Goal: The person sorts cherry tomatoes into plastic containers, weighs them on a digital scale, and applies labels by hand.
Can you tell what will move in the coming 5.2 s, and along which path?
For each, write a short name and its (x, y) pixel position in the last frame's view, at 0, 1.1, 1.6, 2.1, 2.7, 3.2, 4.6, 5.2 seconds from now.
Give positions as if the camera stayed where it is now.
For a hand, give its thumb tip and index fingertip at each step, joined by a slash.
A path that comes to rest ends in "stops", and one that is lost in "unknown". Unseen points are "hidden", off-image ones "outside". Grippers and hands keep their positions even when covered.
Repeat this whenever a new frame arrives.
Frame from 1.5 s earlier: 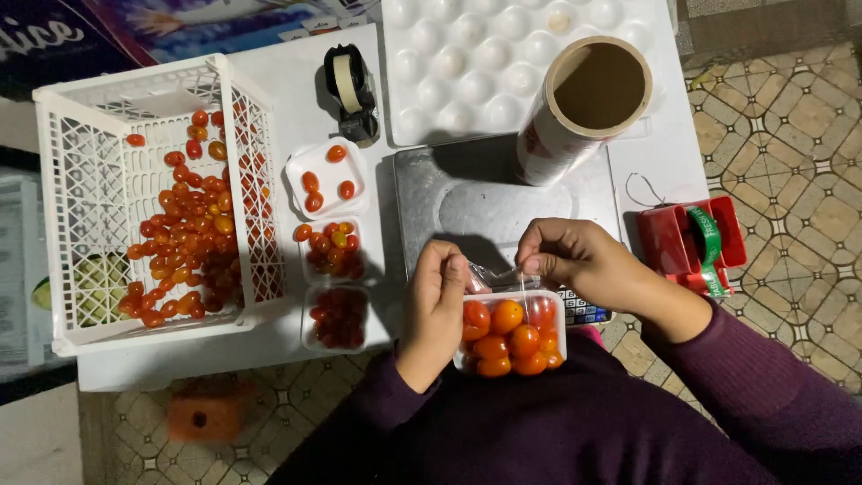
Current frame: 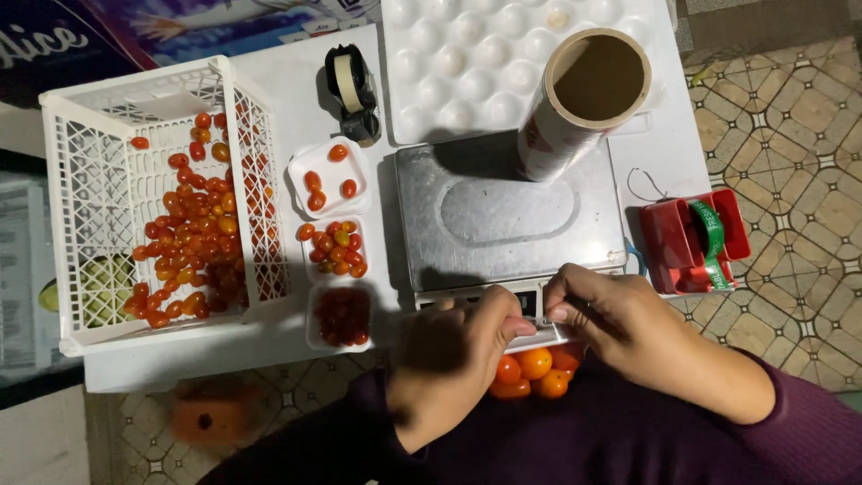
white tray of cherry tomatoes in cling film: (533, 365) (502, 350) (499, 343) (497, 346) (497, 300) (480, 268) (511, 234) hidden
left hand: (527, 323)/(511, 324) (485, 287)/(487, 300) (490, 299)/(491, 308) (494, 320)/(502, 332) (433, 251)/(493, 258) (472, 243)/(494, 217) (508, 283)/(491, 214) (290, 162)/(282, 146)
right hand: (551, 313)/(557, 318) (510, 293)/(504, 297) (516, 302)/(499, 302) (534, 286)/(503, 306) (538, 229)/(515, 271) (564, 250)/(550, 246) (525, 244)/(526, 233) (357, 144)/(367, 124)

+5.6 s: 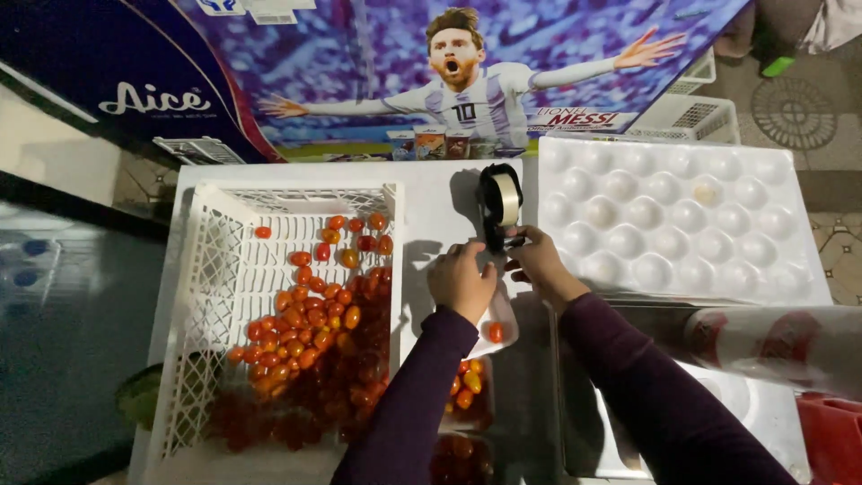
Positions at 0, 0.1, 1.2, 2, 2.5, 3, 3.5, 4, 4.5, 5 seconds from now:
left hand: (489, 267)/(481, 251) (496, 259)/(483, 240) (495, 225)/(488, 219) (508, 235)/(506, 241) (542, 245)/(540, 244) (695, 448)/(709, 413) outside/(671, 480) outside/(653, 470) outside/(637, 456) outside/(658, 444)
right hand: (509, 251)/(508, 237) (508, 240)/(508, 232) (530, 301)/(527, 314) (530, 299)/(524, 309) (553, 338)/(544, 338) outside/(805, 427) outside/(754, 420) (768, 479)/(741, 396) (746, 469)/(723, 397) (745, 466)/(740, 447)

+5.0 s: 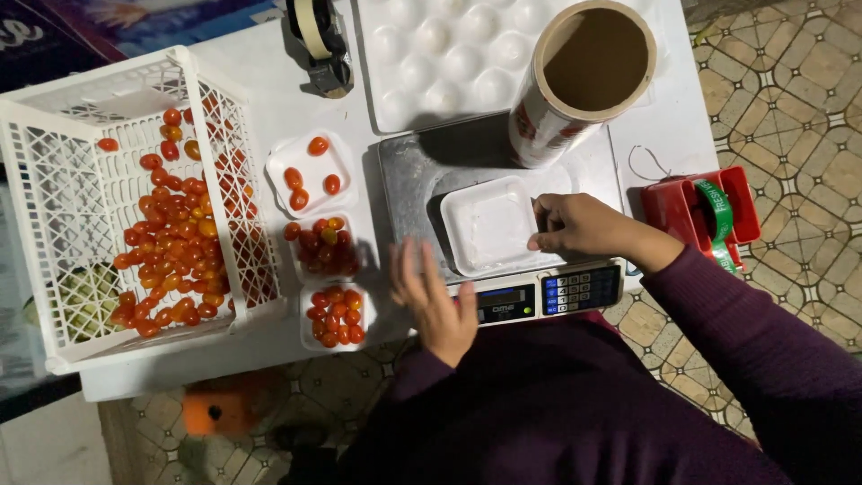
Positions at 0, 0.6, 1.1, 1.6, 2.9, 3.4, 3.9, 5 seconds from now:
left hand: (470, 279)/(428, 239) (481, 226)/(445, 195) (477, 226)/(444, 196) (413, 217)/(381, 180) (326, 81)/(325, 72) (328, 75)/(330, 88) (324, 100)/(330, 105) (461, 275)/(450, 226)
right hand: (537, 249)/(541, 235) (539, 237)/(515, 207) (532, 241)/(514, 217) (512, 212)/(512, 200) (351, 150)/(366, 165) (335, 145)/(338, 162) (345, 150)/(342, 158) (559, 207)/(557, 180)

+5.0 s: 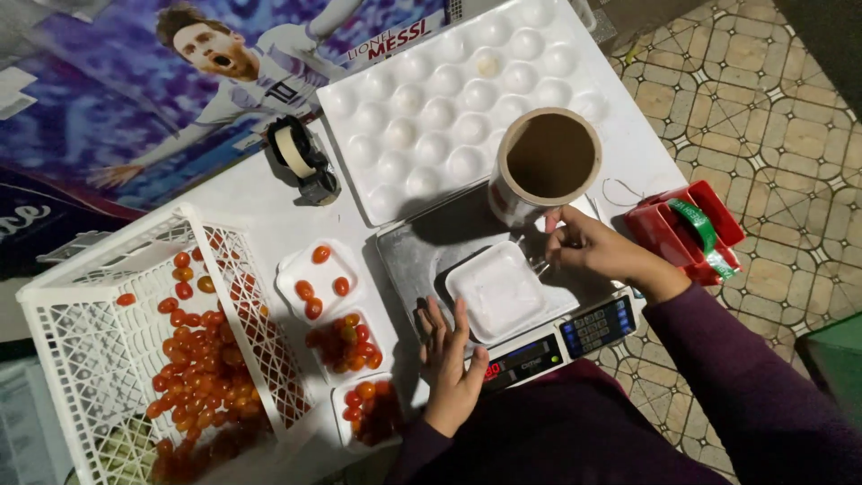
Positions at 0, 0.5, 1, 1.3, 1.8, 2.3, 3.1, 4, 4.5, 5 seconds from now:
white tray of cherry tomatoes in cling film: (497, 291) (499, 294) (507, 299) (506, 298) (507, 296) (507, 297) (513, 292) (511, 328) (493, 318) (470, 299)
left hand: (483, 348)/(459, 301) (478, 336)/(451, 289) (476, 323)/(461, 278) (473, 318)/(458, 278) (466, 305)/(458, 271) (445, 293)/(425, 272) (518, 279)/(471, 246) (494, 296)/(532, 313) (436, 299)/(461, 300) (422, 301)/(444, 293)
right hand: (556, 257)/(546, 234) (550, 275)/(548, 253) (563, 272)/(560, 248) (556, 271)/(551, 246) (542, 273)/(538, 255) (537, 271)/(534, 265) (539, 272)/(523, 259) (510, 279)/(501, 281) (532, 276)/(508, 273) (579, 223)/(605, 177)

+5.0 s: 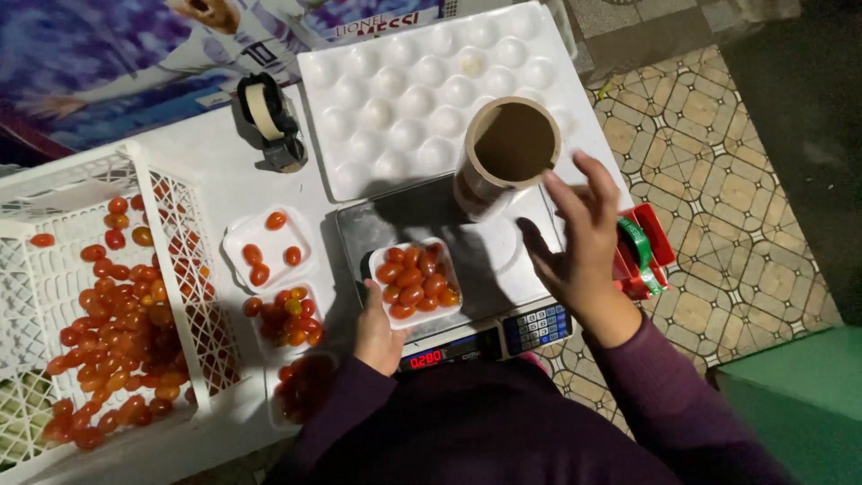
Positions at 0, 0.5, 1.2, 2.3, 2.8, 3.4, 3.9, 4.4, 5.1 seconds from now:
white tray of cherry tomatoes in cling film: (416, 282) (423, 281) (461, 269) stops
roll of cling film: (504, 158) (669, 114) (637, 152) (634, 143) stops
strip of green printed label tape: hidden hidden hidden (643, 269) (651, 321) (650, 335) (643, 340) (651, 348) (545, 290)
left hand: (368, 275)/(392, 273) (384, 286)/(385, 275) (418, 275)/(423, 265) (650, 306)/(635, 294) (630, 300)/(621, 288) (626, 301)/(612, 283) (648, 302)/(626, 302) (648, 303)/(634, 304) (504, 314)/(491, 282)
right hand: (526, 213)/(552, 168) (676, 136)/(712, 136) (649, 174)/(667, 148) (654, 283)/(648, 286) (673, 375)/(664, 379) (669, 389)/(662, 393) (655, 389)/(648, 389) (663, 388)/(662, 388) (608, 304)/(583, 253)

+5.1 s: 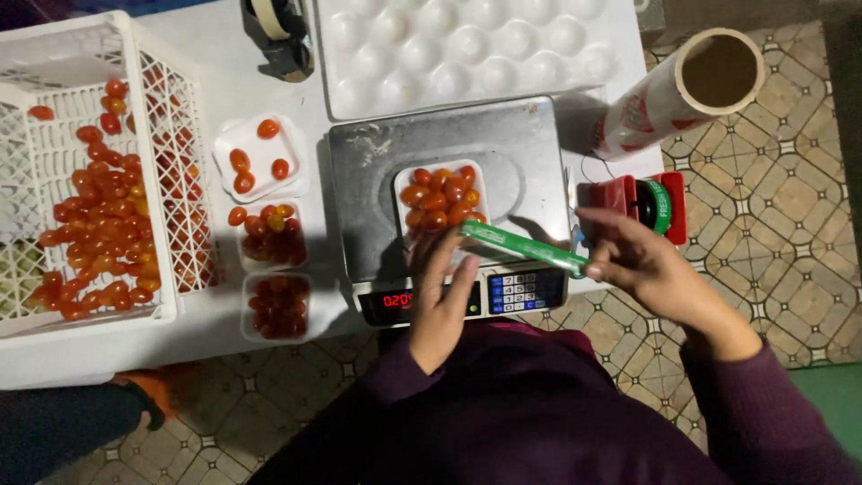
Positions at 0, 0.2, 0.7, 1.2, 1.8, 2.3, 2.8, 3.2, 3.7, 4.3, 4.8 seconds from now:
strip of green printed label tape: (524, 248) (462, 216) (440, 203) (438, 203) (437, 203) (439, 205) (438, 205) (438, 205) (442, 206) stops
left hand: (471, 264)/(465, 228) (410, 258)/(401, 225) (400, 245)/(387, 215) (400, 237)/(389, 209) (394, 238)/(386, 214) (397, 235)/(389, 217) (399, 236)/(393, 217) (401, 235)/(394, 217) (393, 213)/(388, 204) (399, 206)/(393, 213) (398, 211)/(397, 208)
right hand: (593, 275)/(579, 215) (534, 207)/(507, 166) (498, 192)/(485, 158) (497, 199)/(490, 167) (491, 196)/(484, 169) (481, 199)/(482, 187) (476, 199)/(482, 188) (476, 199)/(482, 188) (480, 200)/(483, 190) (491, 199)/(490, 195) (496, 199)/(492, 192)

